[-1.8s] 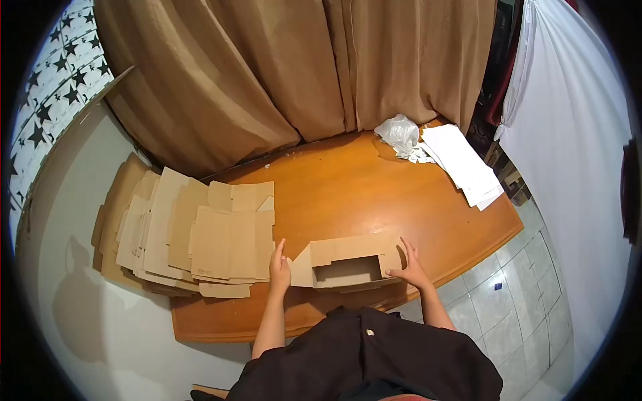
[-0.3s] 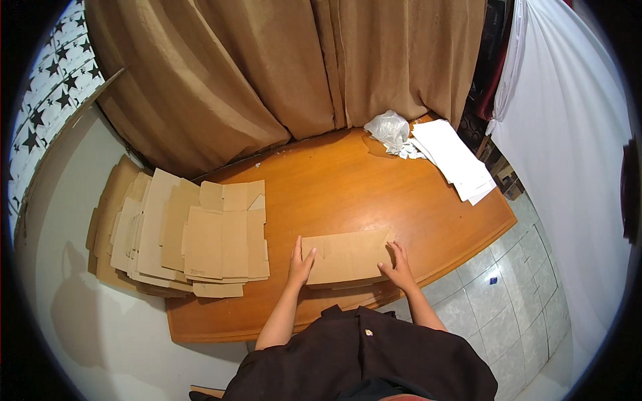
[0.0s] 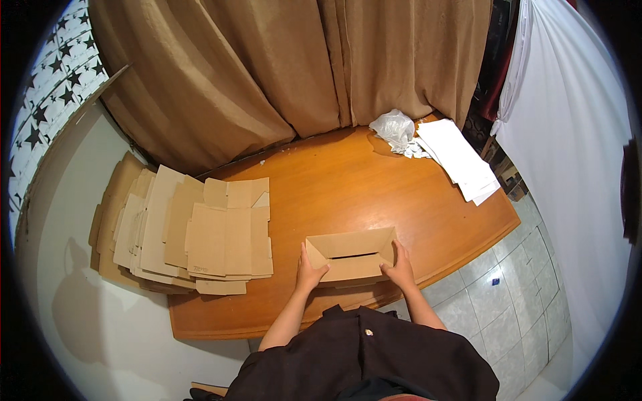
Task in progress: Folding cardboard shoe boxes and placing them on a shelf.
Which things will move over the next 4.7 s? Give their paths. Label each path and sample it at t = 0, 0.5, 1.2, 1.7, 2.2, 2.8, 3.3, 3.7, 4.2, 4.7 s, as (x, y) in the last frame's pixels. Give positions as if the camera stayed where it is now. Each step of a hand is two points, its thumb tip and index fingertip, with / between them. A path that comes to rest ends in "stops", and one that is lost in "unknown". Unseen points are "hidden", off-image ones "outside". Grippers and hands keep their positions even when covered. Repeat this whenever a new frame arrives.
brown cardboard shoe box: (351, 256) (346, 252) (361, 233) (366, 238) (364, 246) (368, 220) (360, 215) (357, 217) (396, 190) (409, 177)
left hand: (329, 265)/(301, 242) (308, 271)/(306, 265) (371, 280)/(374, 248) (376, 264)/(398, 244) (353, 270)/(373, 250) (351, 183)/(352, 162) (332, 186)/(331, 162) (312, 208)/(303, 195) (338, 253)/(328, 240) (341, 253)/(334, 244)
right hand: (383, 266)/(396, 240) (379, 260)/(391, 242) (393, 242)/(408, 225) (399, 255)/(424, 240) (407, 263)/(410, 242) (403, 252)/(417, 237) (388, 264)/(397, 242) (395, 260)/(399, 245) (425, 222)/(424, 213) (456, 186)/(456, 180)

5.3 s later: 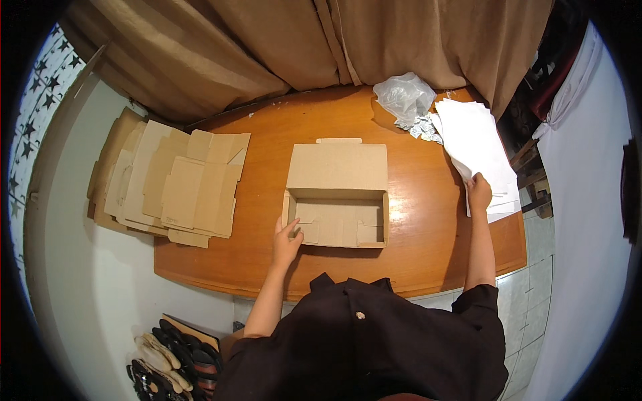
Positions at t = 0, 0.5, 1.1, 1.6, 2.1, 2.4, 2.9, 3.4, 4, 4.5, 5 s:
white paper sheet: (475, 150) (469, 157) (474, 170) (391, 179) (334, 186) (335, 217) (329, 168) (336, 197) (344, 208) (341, 210) (345, 220)
left hand: (302, 233)/(298, 221) (303, 232)/(296, 219) (300, 220)/(291, 206) (350, 185)/(355, 179) (317, 200)/(292, 174) (341, 236)/(342, 223) (258, 195)/(251, 188) (284, 172)/(282, 171) (311, 185)/(302, 170) (351, 229)/(365, 218) (354, 238)/(369, 225)
right hand: (470, 181)/(475, 183) (489, 161)/(494, 160) (501, 158)/(503, 162) (366, 242)/(360, 236) (382, 243)/(379, 239) (399, 242)/(399, 235) (382, 233)/(401, 192) (382, 238)/(377, 228) (383, 229)/(388, 230) (401, 221)/(413, 208) (410, 185)/(416, 174)

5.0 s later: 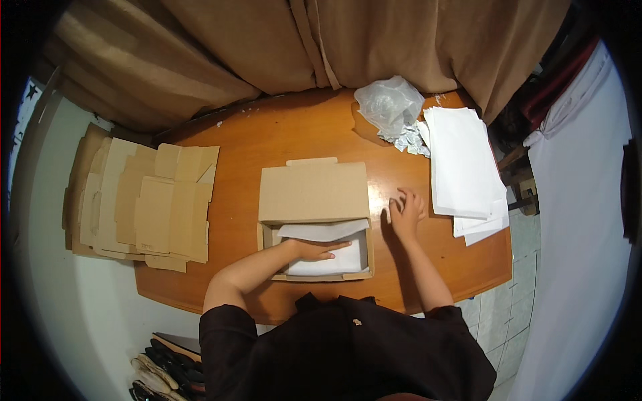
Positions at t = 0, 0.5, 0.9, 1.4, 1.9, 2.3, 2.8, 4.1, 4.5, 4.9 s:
brown cardboard shoe box: (315, 219) (315, 219) (315, 219) (315, 219) (315, 219) (315, 219) (315, 219) (314, 223) (311, 246) (316, 237)
white paper sheet: (324, 251) (308, 249) (305, 257) (313, 259) (311, 271) (316, 279) (321, 274) (297, 314) (297, 314) hidden
small silica gel packet: hidden hidden hidden (409, 141) (389, 205) (371, 233) (375, 231) (324, 243) hidden hidden
left hand: (334, 261)/(350, 246) (314, 231)/(316, 221) (310, 232)/(310, 229) (318, 250)/(318, 243) (308, 248)/(309, 245) (314, 277)/(310, 272) (310, 234)/(306, 233) (292, 269)/(285, 262) (277, 275)/(236, 261) (293, 262)/(273, 244)
right hand: (393, 204)/(400, 192) (401, 152)/(409, 145) (407, 144)/(410, 140) (403, 150)/(405, 143) (390, 216)/(388, 206) (367, 257)/(367, 240) (372, 247)/(373, 238) (364, 204)/(391, 181) (340, 260)/(375, 223) (347, 268)/(354, 247)

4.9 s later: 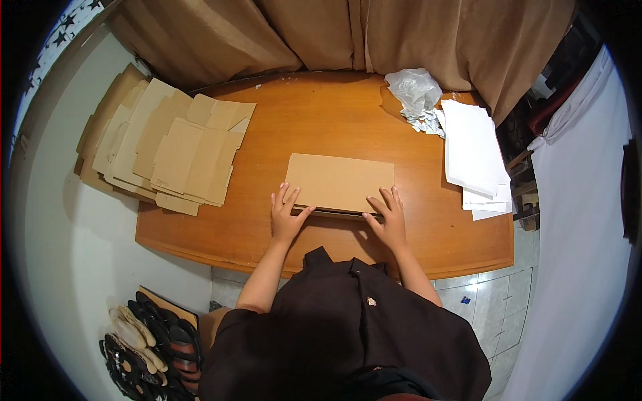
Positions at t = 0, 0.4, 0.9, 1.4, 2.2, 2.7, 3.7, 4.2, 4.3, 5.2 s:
brown cardboard shoe box: (340, 184) (325, 188) (321, 188) (295, 211) outside hidden hidden hidden hidden hidden
left hand: (312, 209)/(297, 189) (312, 221)/(303, 206) (319, 227)/(301, 214) (297, 249)/(275, 229) outside unknown
right hand: (365, 218)/(374, 197) (349, 246)/(347, 224) (379, 193)/(382, 177) (337, 259)/(335, 229) outside unknown

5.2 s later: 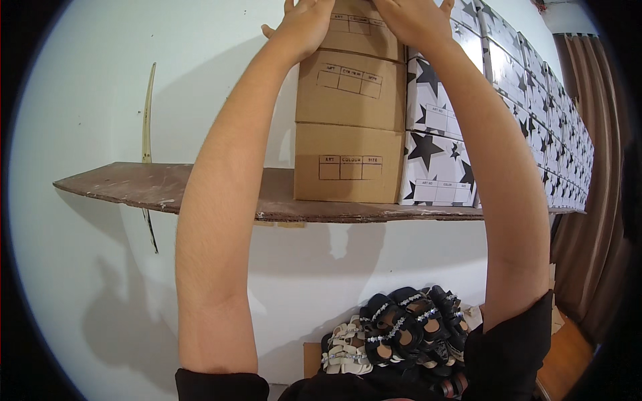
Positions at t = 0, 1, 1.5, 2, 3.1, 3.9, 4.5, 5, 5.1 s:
left hand: outside (378, 256)/(407, 220) (434, 379)/(439, 371) (489, 398)/(497, 390) (529, 356)/(535, 349) (531, 357)/(535, 352) (527, 357)/(530, 355) (524, 354)/(530, 350) (526, 352)/(530, 348)
right hand: outside (462, 157)/(471, 114) (487, 353)/(496, 336) outside/(520, 400) (533, 373)/(538, 368) (538, 368)/(539, 367) (542, 364)/(544, 362) stops

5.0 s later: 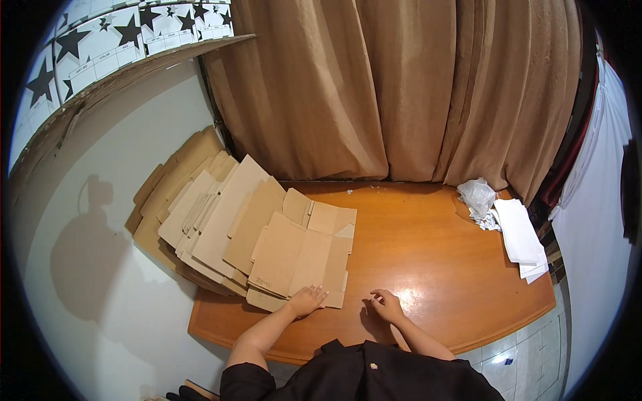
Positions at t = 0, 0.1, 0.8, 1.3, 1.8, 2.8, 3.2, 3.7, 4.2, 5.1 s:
brown cardboard shoe box: (304, 253) (304, 251) (347, 260) (416, 295) (425, 310) (423, 281) (432, 283) (436, 282) (434, 292) (436, 291)
left hand: (323, 308)/(326, 292) (323, 305)/(324, 292) (236, 283)/(249, 275) (334, 265)/(341, 262) (367, 261)/(369, 261) (370, 273)/(368, 274) (389, 286)/(375, 260) (403, 272)/(407, 245) (410, 304)/(414, 278) (359, 284)/(345, 266)
right hand: (373, 301)/(373, 294) (373, 300)/(373, 293) (448, 252)/(419, 247) (454, 287)/(438, 284) (461, 295)/(453, 289) (466, 281)/(458, 276) (459, 295)/(465, 281) (456, 300)/(460, 286) (460, 302)/(460, 297) (461, 297)/(462, 285)

